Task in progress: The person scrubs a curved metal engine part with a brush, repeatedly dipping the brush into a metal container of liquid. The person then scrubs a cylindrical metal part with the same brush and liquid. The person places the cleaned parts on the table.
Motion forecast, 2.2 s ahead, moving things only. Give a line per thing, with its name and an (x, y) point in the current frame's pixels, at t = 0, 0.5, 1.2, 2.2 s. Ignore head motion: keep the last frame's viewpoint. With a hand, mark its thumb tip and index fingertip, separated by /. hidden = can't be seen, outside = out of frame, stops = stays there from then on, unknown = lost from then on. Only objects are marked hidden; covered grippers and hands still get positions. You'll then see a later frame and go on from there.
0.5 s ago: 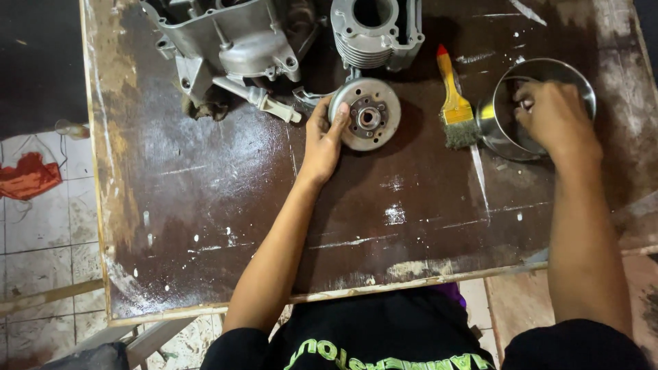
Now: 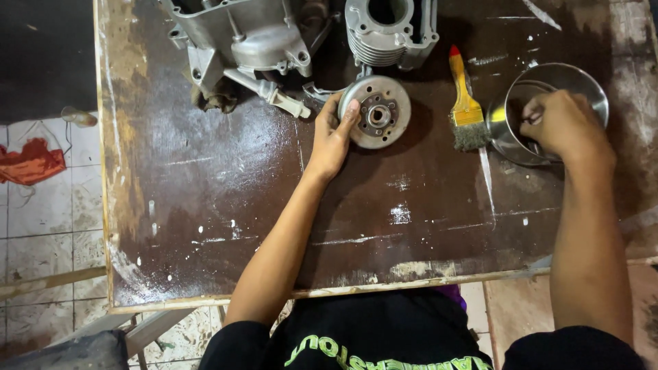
small brown scrubbing piece: (533, 119) (533, 91) (403, 106) (377, 123)
right hand: (526, 136)/(527, 119) (524, 98)/(530, 93) (403, 110)/(386, 97) (382, 129)/(380, 110)

